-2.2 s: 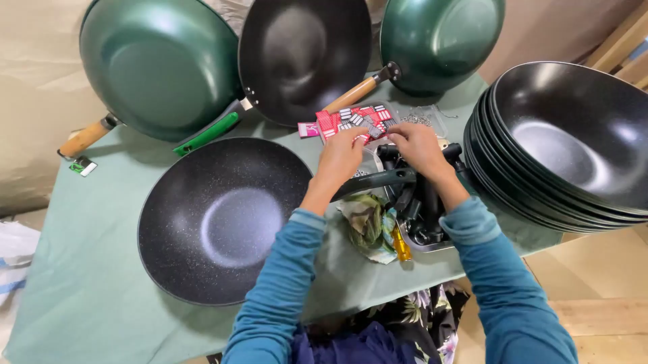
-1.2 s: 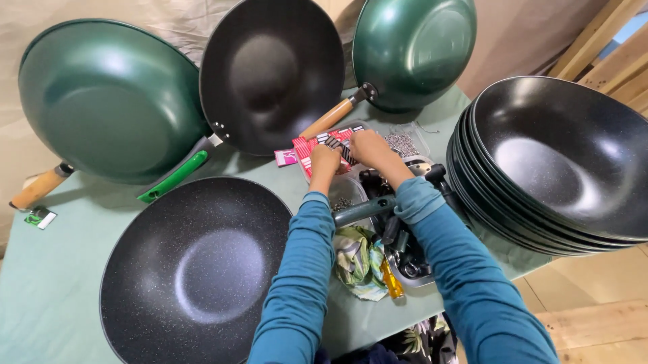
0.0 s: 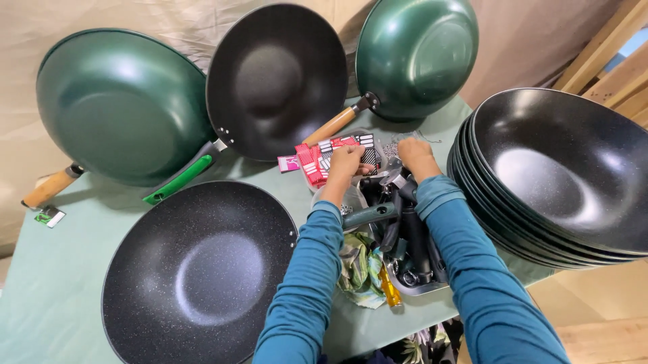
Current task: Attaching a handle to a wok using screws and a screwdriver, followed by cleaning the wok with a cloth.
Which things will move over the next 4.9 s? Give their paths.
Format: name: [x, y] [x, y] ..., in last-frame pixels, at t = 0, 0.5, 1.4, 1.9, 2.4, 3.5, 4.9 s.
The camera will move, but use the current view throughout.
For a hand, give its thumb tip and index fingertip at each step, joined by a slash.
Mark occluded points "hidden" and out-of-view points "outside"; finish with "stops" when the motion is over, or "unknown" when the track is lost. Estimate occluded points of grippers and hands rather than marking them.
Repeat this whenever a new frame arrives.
black and white striped tag: [369, 156] [367, 156] [360, 150] [364, 175] [359, 239] [362, 282] [368, 289]
small metal hanging ring: hidden [407, 134] hidden hidden [364, 218] [357, 252] hidden
left hand: [363, 148]/[363, 151] [359, 148]/[358, 148] [352, 154]/[339, 149] [358, 171]/[360, 163] [356, 224]/[356, 220] [354, 256]/[357, 253] [355, 265]/[362, 257]
right hand: [405, 148]/[404, 151] [407, 133]/[409, 134] [372, 152]/[365, 140] [368, 166]/[368, 161] [377, 225]/[370, 219] [362, 254]/[361, 246] [367, 266]/[367, 261]

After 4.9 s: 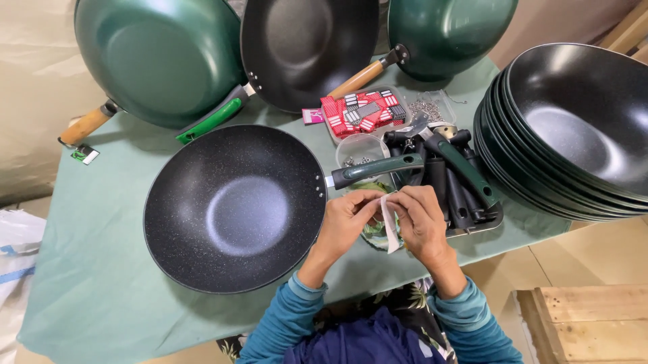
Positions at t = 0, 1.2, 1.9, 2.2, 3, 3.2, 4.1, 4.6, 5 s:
black and white striped tag: [390, 222] [377, 203] [375, 205] [373, 205] [422, 238] [426, 248] [406, 276] [402, 270] [403, 277]
small metal hanging ring: hidden [381, 202] [382, 201] [388, 198] [427, 221] [432, 227] hidden hidden hidden
left hand: [379, 200]/[385, 194] [372, 208]/[369, 211] [378, 206]/[375, 207] [385, 198]/[383, 202] [360, 202]/[366, 181] [358, 215]/[367, 195] [395, 248]/[404, 243] [403, 247]/[406, 243] [402, 253]/[407, 244]
right hand: [390, 200]/[390, 196] [387, 204]/[385, 200] [387, 202]/[382, 193] [390, 200]/[388, 197] [434, 216]/[429, 215] [441, 230]/[436, 226] [409, 254]/[404, 258] stops

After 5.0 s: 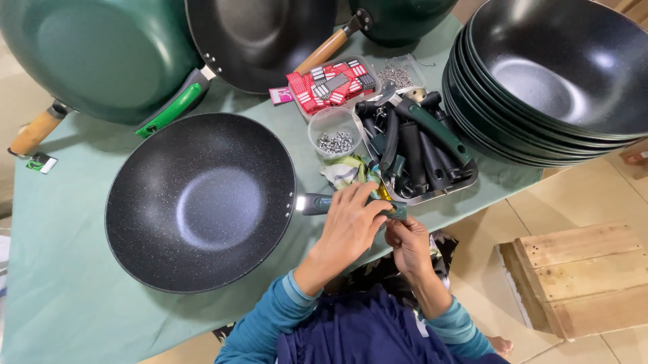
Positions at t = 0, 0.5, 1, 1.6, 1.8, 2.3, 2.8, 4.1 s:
black and white striped tag: [388, 242] [388, 251] [386, 246] [369, 234] [376, 235] [368, 241] hidden [369, 223]
left hand: [384, 217]/[387, 208] [392, 244]/[396, 222] [389, 238]/[390, 229] [387, 235]/[384, 230] [384, 237]/[388, 232] [381, 236]/[385, 233] [378, 244]/[382, 242] [377, 240]/[376, 244]
right hand: [388, 217]/[389, 219] [388, 234]/[388, 231] [395, 228]/[390, 224] [394, 232]/[387, 224] [395, 235]/[390, 212] [391, 240]/[391, 212] [390, 243]/[393, 216] [385, 244]/[385, 211]

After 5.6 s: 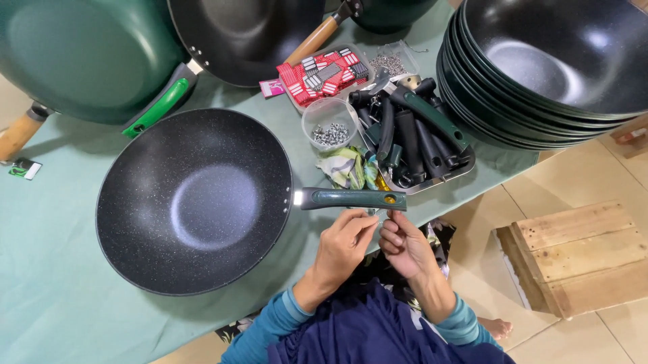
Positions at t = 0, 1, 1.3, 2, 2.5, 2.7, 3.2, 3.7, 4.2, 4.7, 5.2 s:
black and white striped tag: [373, 212] hidden hidden hidden hidden hidden hidden hidden hidden [400, 187] [401, 190]
left hand: [373, 222]/[376, 220] [388, 202]/[387, 202] [390, 203]/[388, 201] [396, 204]/[394, 203] [392, 202]/[390, 201] [388, 204]/[388, 202] [386, 206]/[386, 205] [383, 205]/[384, 205] [381, 203]/[385, 203] [387, 203]/[389, 201] [383, 203]/[390, 198]
right hand: [395, 211]/[391, 216] [407, 208]/[392, 211] [415, 201]/[390, 211] [415, 195]/[395, 216] [414, 199]/[397, 216] [412, 209]/[405, 220] [395, 207]/[391, 197] [386, 208]/[387, 202] [387, 203]/[386, 201] [392, 206]/[391, 203] [391, 206]/[392, 204]

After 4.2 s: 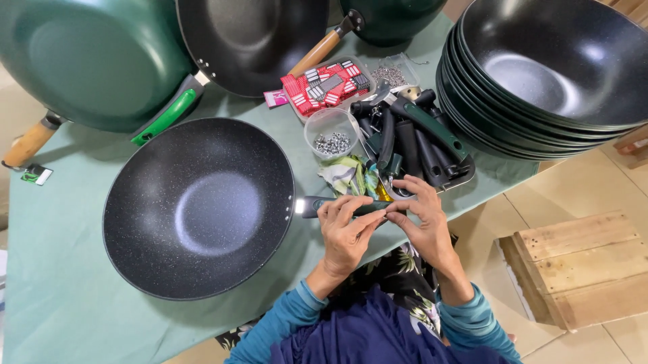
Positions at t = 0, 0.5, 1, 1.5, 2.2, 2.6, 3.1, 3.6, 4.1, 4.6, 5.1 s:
black and white striped tag: hidden [399, 196] [400, 200] [401, 198] [404, 202] [402, 200] [400, 198] [397, 196] [398, 196] [394, 208] [389, 220]
left hand: [381, 212]/[384, 212] [386, 212]/[388, 210] [383, 212]/[390, 207] [386, 212]/[393, 209] [386, 209]/[401, 192] [387, 213]/[385, 210] [385, 215]/[382, 213] [384, 215]/[383, 214] [384, 215]/[381, 215] [384, 216]/[381, 216] [386, 213]/[384, 211]

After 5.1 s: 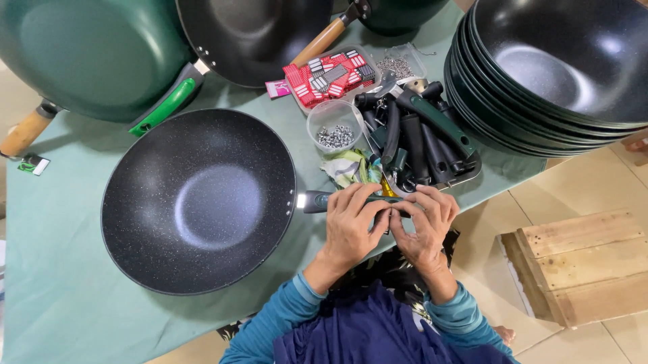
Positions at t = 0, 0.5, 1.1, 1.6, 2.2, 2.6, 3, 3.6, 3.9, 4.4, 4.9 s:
black and white striped tag: [392, 214] [387, 226] [387, 221] [387, 221] [387, 221] [387, 221] [387, 221] [387, 221] [387, 221] hidden hidden
green and white patterned cloth: [349, 170] [349, 170] [349, 170] [350, 175] [357, 199] [335, 241] [345, 246] [334, 250] [390, 202] [327, 189] [386, 203]
left hand: [389, 207]/[387, 204] [388, 204]/[386, 203] [368, 224]/[372, 221] [354, 201]/[358, 173] [334, 230]/[343, 213] [325, 255]/[327, 232] [322, 248]/[320, 236] [340, 267]/[343, 237] [324, 237]/[337, 227] [309, 208]/[318, 210] [310, 209]/[315, 208]
right hand: [394, 205]/[396, 203] [395, 206]/[396, 203] [415, 209]/[413, 204] [371, 237]/[360, 227] [351, 231]/[366, 201] [333, 273]/[330, 226] [364, 249]/[355, 245] [341, 280]/[325, 252] [393, 227]/[379, 195] [335, 211]/[310, 190] [369, 206]/[350, 194]

